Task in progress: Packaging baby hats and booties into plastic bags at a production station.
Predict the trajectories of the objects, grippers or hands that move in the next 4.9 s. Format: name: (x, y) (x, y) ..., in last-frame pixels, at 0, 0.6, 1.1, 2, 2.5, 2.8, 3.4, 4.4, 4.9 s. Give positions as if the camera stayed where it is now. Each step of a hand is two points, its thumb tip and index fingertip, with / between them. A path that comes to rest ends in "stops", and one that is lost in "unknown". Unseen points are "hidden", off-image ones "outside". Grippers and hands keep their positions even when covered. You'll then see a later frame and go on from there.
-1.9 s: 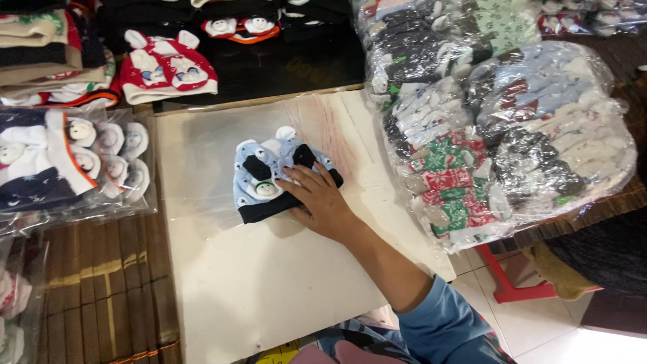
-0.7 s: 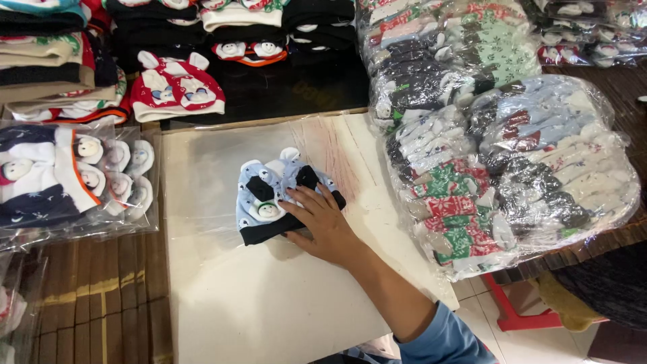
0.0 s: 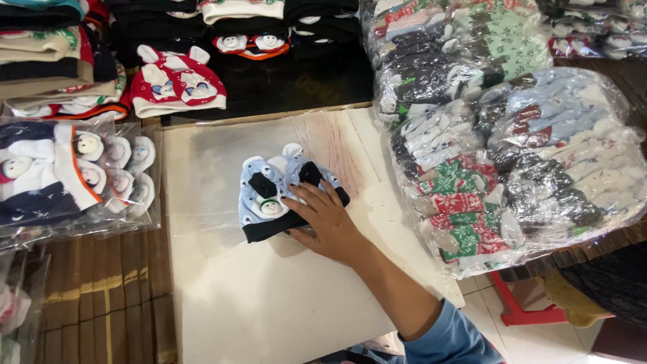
light blue baby hat with white ears and black brim: (289, 194) (289, 194) (289, 194) (289, 194) (289, 194) (289, 194) (289, 194) (289, 194) (308, 214)
light blue snowman bootie with black cuff: (308, 177) (308, 177) (311, 191) (349, 171) (357, 186) stops
light blue snowman bootie with black cuff: (264, 192) (264, 192) (264, 192) (264, 192) (279, 195) (292, 191) (349, 152) stops
left hand: (246, 237)/(239, 219) (277, 211)/(266, 185) (280, 238)/(265, 204) (287, 235)/(272, 197) (285, 238)/(259, 191) (286, 236)/(259, 191) (285, 236)/(274, 202) (282, 242)/(272, 200) (283, 242)/(277, 220)
right hand: (288, 230)/(282, 201) (326, 195)/(325, 176) (313, 223)/(313, 190) (340, 188)/(349, 164) (285, 223)/(279, 205) (309, 205)/(308, 194) (308, 217)/(310, 200) (299, 239)/(311, 244) (308, 220)/(308, 218)

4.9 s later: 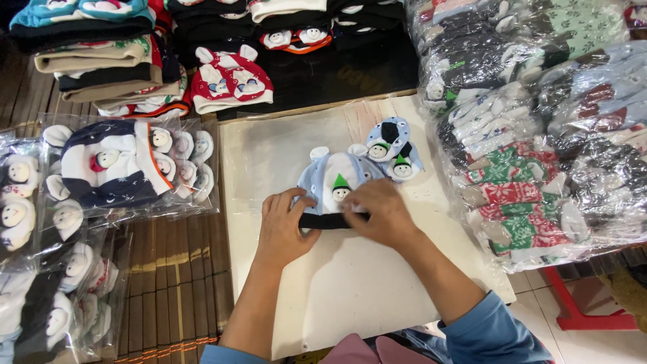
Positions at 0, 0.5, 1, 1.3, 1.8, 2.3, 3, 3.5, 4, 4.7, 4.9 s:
light blue baby hat with white ears and black brim: (342, 189) (344, 194) (333, 208) (333, 213) (332, 219) (332, 222) (324, 194) (325, 194) (320, 195) (314, 186) (314, 186)
light blue snowman bootie with black cuff: (386, 139) (386, 139) (386, 139) (386, 139) (386, 139) (386, 139) (386, 139) (383, 131) (375, 134) (303, 222) (302, 224)
left hand: (320, 228)/(314, 205) (303, 205)/(299, 195) (297, 200)/(292, 196) (305, 202)/(303, 190) (312, 214)/(309, 201) (317, 209)/(315, 198) (307, 230)/(301, 202) (307, 223)/(304, 210) (303, 219)/(302, 212) (298, 207)/(293, 202) (301, 207)/(298, 202)
right hand: (344, 206)/(343, 203) (369, 181)/(385, 174) (363, 197)/(360, 191) (362, 192)/(365, 164) (352, 196)/(355, 183) (328, 200)/(326, 172) (382, 180)/(381, 157) (394, 135)/(388, 125) (381, 141)/(378, 128) (310, 231)/(303, 220) (300, 235)/(305, 223)

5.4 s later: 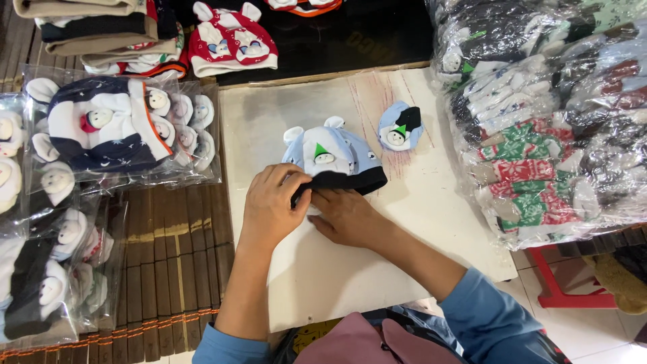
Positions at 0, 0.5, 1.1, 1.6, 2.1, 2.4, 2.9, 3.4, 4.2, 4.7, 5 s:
light blue snowman bootie with black cuff: (399, 127) (401, 130) (371, 164) (354, 182) (349, 188) (346, 185) (348, 182) (347, 185) (349, 185) (360, 186) (360, 186)
light blue snowman bootie with black cuff: (312, 201) (329, 200) stops
left hand: (308, 189)/(308, 181) (325, 201)/(328, 173) (336, 164)/(334, 159) (338, 163)/(338, 157) (325, 191)/(334, 165) (313, 188)/(323, 161) (316, 184)/(311, 157) (313, 185)/(310, 155) (315, 181)/(314, 161) (316, 182)/(314, 161) (319, 185)/(314, 160)
right hand: (311, 217)/(309, 200) (393, 156)/(396, 130) (371, 184)/(375, 186) (349, 191)/(349, 186) (351, 192)/(349, 183) (354, 190)/(352, 183) (356, 188)/(353, 177) (350, 194)/(345, 182) (344, 196)/(347, 183) (378, 174)/(382, 161) (382, 175)/(383, 159)

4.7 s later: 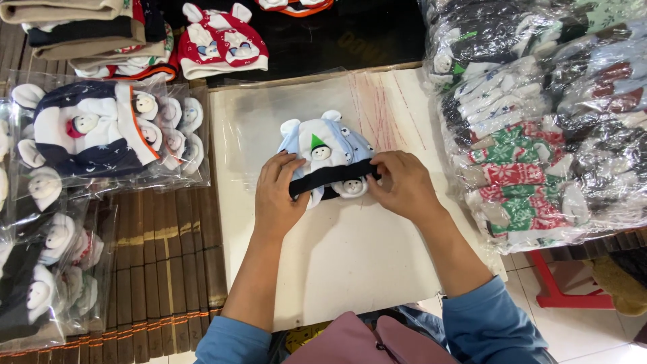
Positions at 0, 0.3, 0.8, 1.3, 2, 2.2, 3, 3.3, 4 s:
left hand: (307, 183)/(304, 161) (310, 186)/(304, 161) (278, 168)/(283, 155) (277, 169)/(279, 160) (281, 170)/(280, 159) (292, 174)/(284, 160) (280, 199)/(282, 178) (283, 199)/(282, 178) (300, 200)/(290, 169)
right hand: (369, 175)/(373, 162) (373, 176)/(374, 160) (374, 179)/(373, 168) (325, 201)/(321, 196) (321, 208)/(325, 199) (318, 203)/(324, 200) (327, 196)/(330, 195) (326, 200)/(328, 200) (342, 189)/(348, 187)

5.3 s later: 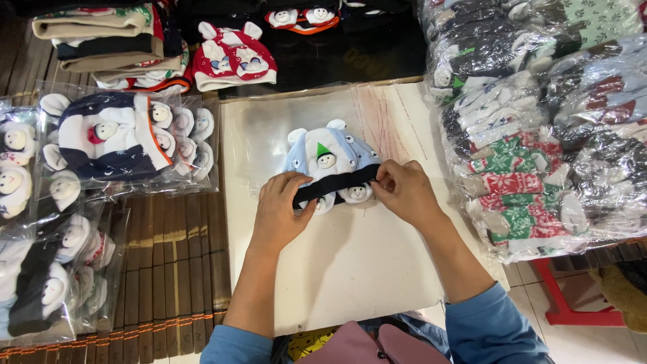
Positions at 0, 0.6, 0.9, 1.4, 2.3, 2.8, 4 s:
left hand: (313, 203)/(311, 179) (306, 193)/(290, 164) (282, 185)/(279, 174) (287, 188)/(285, 175) (290, 187)/(281, 172) stops
right hand: (373, 186)/(379, 180) (375, 189)/(380, 183) (376, 185)/(381, 181) (378, 182)/(378, 176) (377, 175)/(381, 168) (380, 177)/(381, 168) (382, 171)/(382, 158)

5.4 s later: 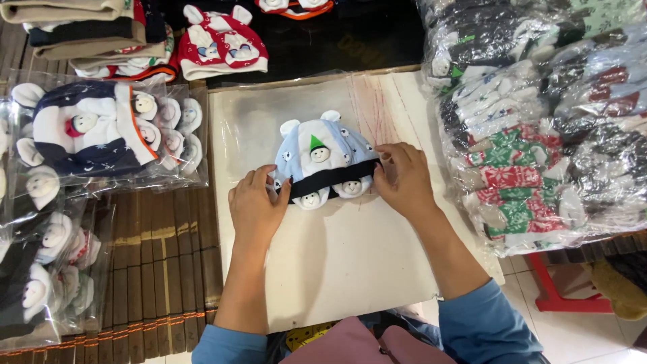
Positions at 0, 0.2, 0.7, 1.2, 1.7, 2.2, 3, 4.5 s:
left hand: (289, 184)/(275, 171) (286, 182)/(274, 169) (282, 181)/(272, 165) (283, 179)/(273, 167) (286, 181)/(273, 167) (295, 188)/(280, 166) (302, 188)/(277, 160) (314, 188)/(296, 156)
right hand: (376, 165)/(377, 151) (376, 172)/(378, 151) (369, 178)/(370, 153) (341, 183)/(337, 170) (338, 182)/(335, 181) (360, 169)/(363, 153) (334, 162)/(369, 145) (337, 166)/(344, 151)

